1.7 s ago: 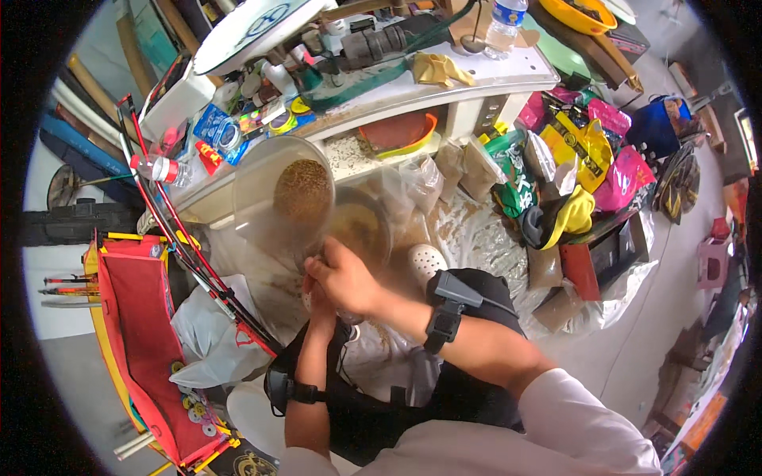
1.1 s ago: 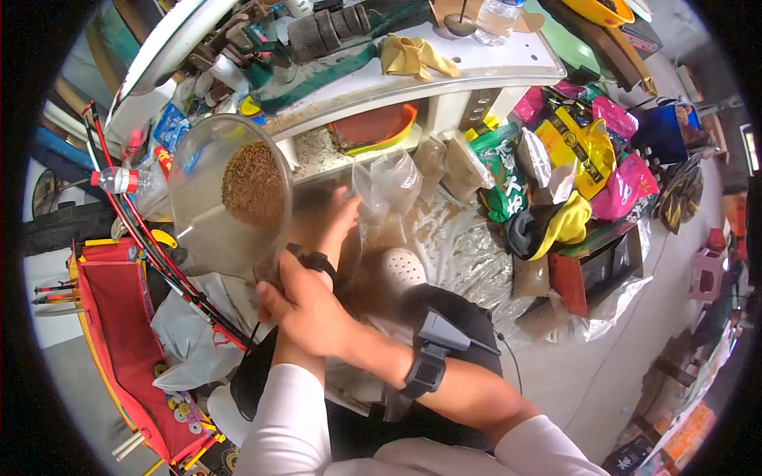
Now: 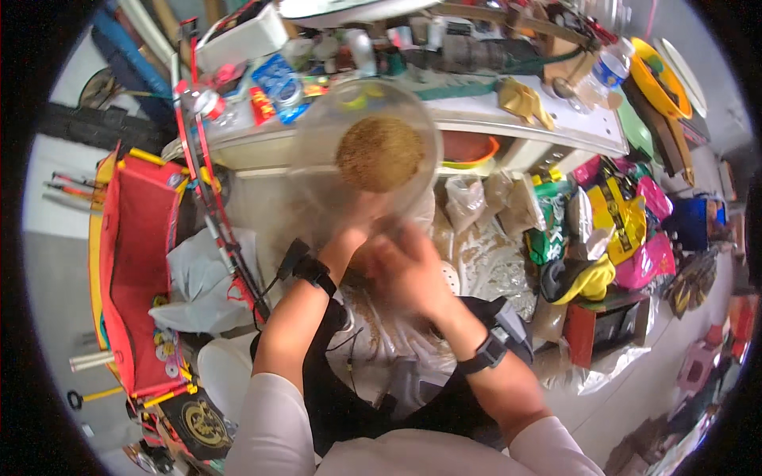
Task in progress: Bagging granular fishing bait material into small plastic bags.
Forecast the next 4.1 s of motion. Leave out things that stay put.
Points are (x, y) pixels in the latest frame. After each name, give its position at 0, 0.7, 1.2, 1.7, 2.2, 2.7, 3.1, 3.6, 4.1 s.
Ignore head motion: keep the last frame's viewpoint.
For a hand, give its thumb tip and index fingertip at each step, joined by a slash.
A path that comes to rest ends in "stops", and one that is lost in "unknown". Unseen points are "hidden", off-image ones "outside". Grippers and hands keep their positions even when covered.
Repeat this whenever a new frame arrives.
clear plastic measuring scoop with handle: (369, 151) (333, 191) (312, 195) (305, 200) (309, 197) (307, 198) (305, 199) (299, 205) (314, 163)
small clear zip bag: (377, 206) (299, 230) (299, 244) (305, 254) (313, 249) (315, 256) (315, 256) (321, 253) (311, 231)
left hand: (375, 192)/(382, 199) (287, 232)/(288, 227) (291, 229)/(289, 229) (291, 228)/(291, 227) (304, 224)/(297, 224) (301, 229)/(298, 227) (301, 229)/(299, 230) (308, 226)/(304, 225) (299, 228)/(299, 229)
right hand: (373, 241)/(369, 231) (370, 250)/(372, 244) (346, 261)/(347, 235) (337, 273)/(336, 234) (345, 277)/(344, 231) (346, 280)/(341, 231) (344, 280)/(341, 233) (346, 290)/(338, 236) (338, 258)/(343, 215)

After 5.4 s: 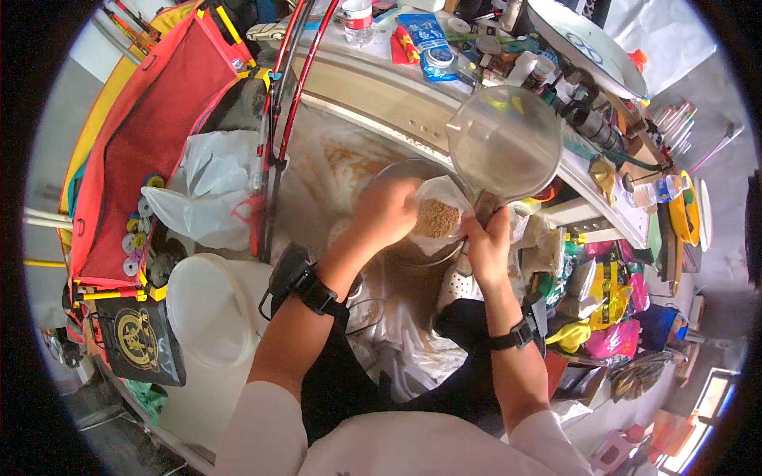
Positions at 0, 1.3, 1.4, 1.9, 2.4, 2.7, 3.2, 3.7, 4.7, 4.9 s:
clear plastic measuring scoop with handle: (505, 143) (468, 153) (464, 149) (547, 138) (555, 127) (563, 124) (484, 149) (475, 156) (441, 167) (443, 165)
small clear zip bag: (438, 214) (426, 225) (420, 226) (461, 215) (468, 196) (482, 211) (449, 214) (447, 205) (460, 234) (462, 240)
left hand: (407, 199)/(404, 198) (417, 192)/(422, 188) (414, 185)/(421, 183) (415, 209)/(423, 189) (458, 248)/(445, 198) (449, 258)/(448, 213) (428, 273)/(438, 238) (418, 258)/(443, 244) (418, 257)/(452, 238) (422, 269)/(449, 237)
right hand: (467, 210)/(477, 195) (454, 229)/(460, 208) (450, 228)/(455, 208) (513, 203)/(513, 181) (528, 199)/(524, 170) (542, 213)/(532, 178) (495, 228)/(486, 226) (465, 229)/(460, 218) (457, 251)/(460, 215) (460, 254)/(459, 227)

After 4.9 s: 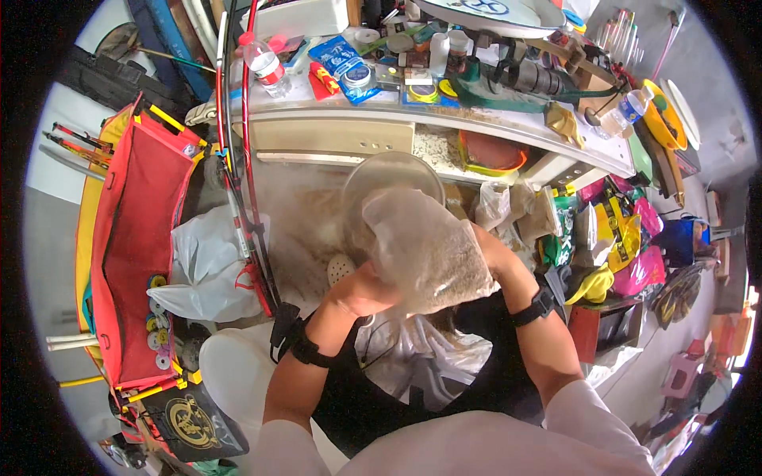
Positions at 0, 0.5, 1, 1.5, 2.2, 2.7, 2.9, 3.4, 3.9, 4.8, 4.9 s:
clear plastic measuring scoop with handle: (393, 181) (393, 175) (397, 174) (408, 163) (407, 165) (408, 162) (406, 164) (404, 165) (435, 190) outside outside
small clear zip bag: (429, 250) (422, 252) (409, 244) (409, 239) (400, 251) (404, 248) (414, 248) (414, 248) (398, 249) (417, 242) (418, 240)
left hand: (397, 291)/(418, 249) (386, 307)/(408, 261) (389, 304)/(409, 260) (392, 306)/(411, 268) (411, 272)/(410, 246) (393, 277)/(379, 215) (397, 273)/(384, 216) (364, 242)/(370, 232) (362, 234)/(364, 227) (388, 227)/(392, 222) (390, 227)/(394, 222)
right hand: (438, 259)/(431, 233) (448, 209)/(430, 217) (456, 199)/(427, 229) (432, 258)/(431, 231) (432, 255)/(434, 230) (432, 251)/(431, 228) (434, 250)/(431, 230) (431, 248)/(430, 222) (551, 257)/(527, 232) (582, 15)/(577, 12) (579, 17)/(573, 9)

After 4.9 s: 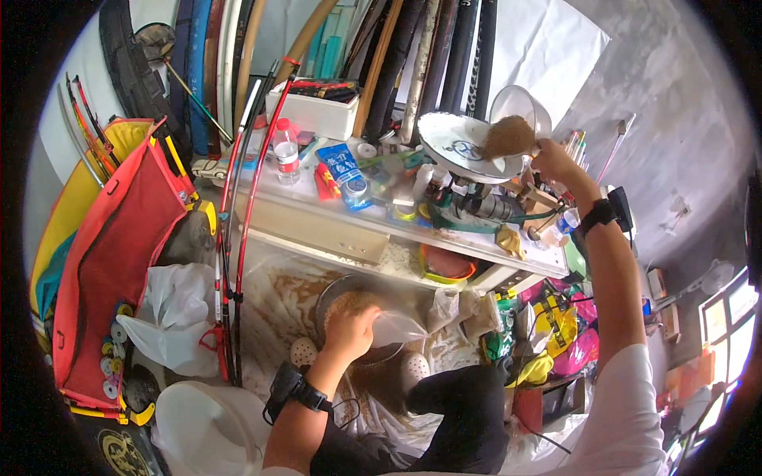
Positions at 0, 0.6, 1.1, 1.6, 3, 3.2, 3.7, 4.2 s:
clear plastic measuring scoop with handle: (519, 119) (528, 100) (497, 330) (452, 344) (458, 339) stops
small clear zip bag: (396, 326) (398, 330) (391, 331) (379, 332) (387, 326) (386, 330) stops
left hand: (376, 315)/(378, 311) (374, 317)/(379, 311) (367, 316)/(369, 313) (350, 318)/(351, 318) (360, 319)/(362, 316) (364, 318)/(365, 315) (359, 324)/(367, 317) (364, 321)/(369, 318)
right hand: (534, 163)/(531, 155) (539, 172)/(542, 151) (498, 364)/(498, 368) (450, 375)/(454, 374) (515, 190)/(526, 185) (503, 187)/(514, 181) (477, 234)/(478, 226) (488, 206)/(498, 176)

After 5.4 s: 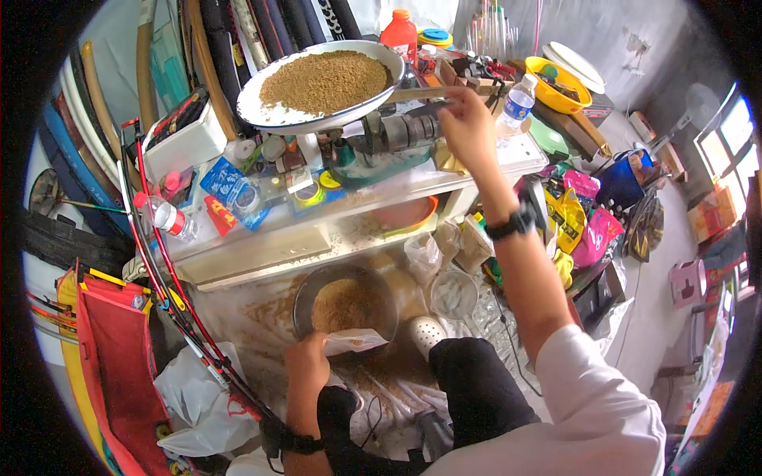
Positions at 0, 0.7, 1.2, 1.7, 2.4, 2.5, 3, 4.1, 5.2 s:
small clear zip bag: (354, 342) (350, 331) (365, 302) (353, 312) (339, 305) (340, 306) (349, 299) (358, 299) (304, 304)
white enamel dish with blue rim: (320, 86) (320, 86) (320, 86) (320, 86) (320, 86) (320, 86) (320, 86) (417, 215) (312, 229)
left hand: (322, 343)/(324, 337) (321, 338)/(324, 327) (319, 316)/(317, 308) (323, 303)/(310, 292) (323, 318)/(307, 296) (320, 317)/(313, 303) (321, 316)/(323, 311) (324, 316)/(327, 317) (274, 316)/(275, 311)
right hand: (451, 113)/(455, 93) (366, 318)/(356, 301) (374, 288)/(369, 289) (354, 307)/(364, 319) (339, 309)/(347, 316) (341, 307)/(350, 315) (391, 243)/(389, 252) (523, 263)/(493, 245) (371, 270)/(363, 245)

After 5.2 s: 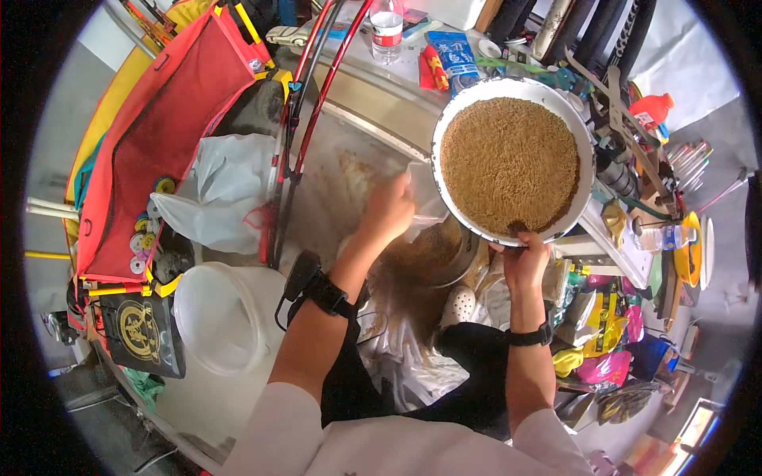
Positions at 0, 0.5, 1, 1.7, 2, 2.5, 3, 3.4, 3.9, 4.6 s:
small clear zip bag: (426, 199) (429, 209) (435, 210) (416, 209) (419, 227) (407, 251) (449, 244) (449, 244) (449, 244) hidden
white enamel dish with blue rim: (513, 162) (514, 164) (521, 165) (501, 176) (518, 175) (507, 173) (497, 182) (526, 186) (521, 197) (519, 198)
left hand: (407, 186)/(409, 183) (412, 195)/(412, 195) (416, 197)/(418, 193) (407, 202)/(412, 193) (398, 216)/(404, 208) (398, 240)/(403, 238) (457, 320)/(465, 311) (466, 339)/(473, 331) (486, 336)/(487, 330) (495, 322)/(493, 322)
right hand: (525, 233)/(529, 210) (527, 237)/(531, 213) (529, 238)/(535, 216) (526, 242)/(521, 219) (536, 242)/(529, 216) (517, 245)/(527, 215) (508, 256)/(520, 220) (528, 262)/(546, 231) (523, 274)/(541, 239) (515, 281)/(534, 244)

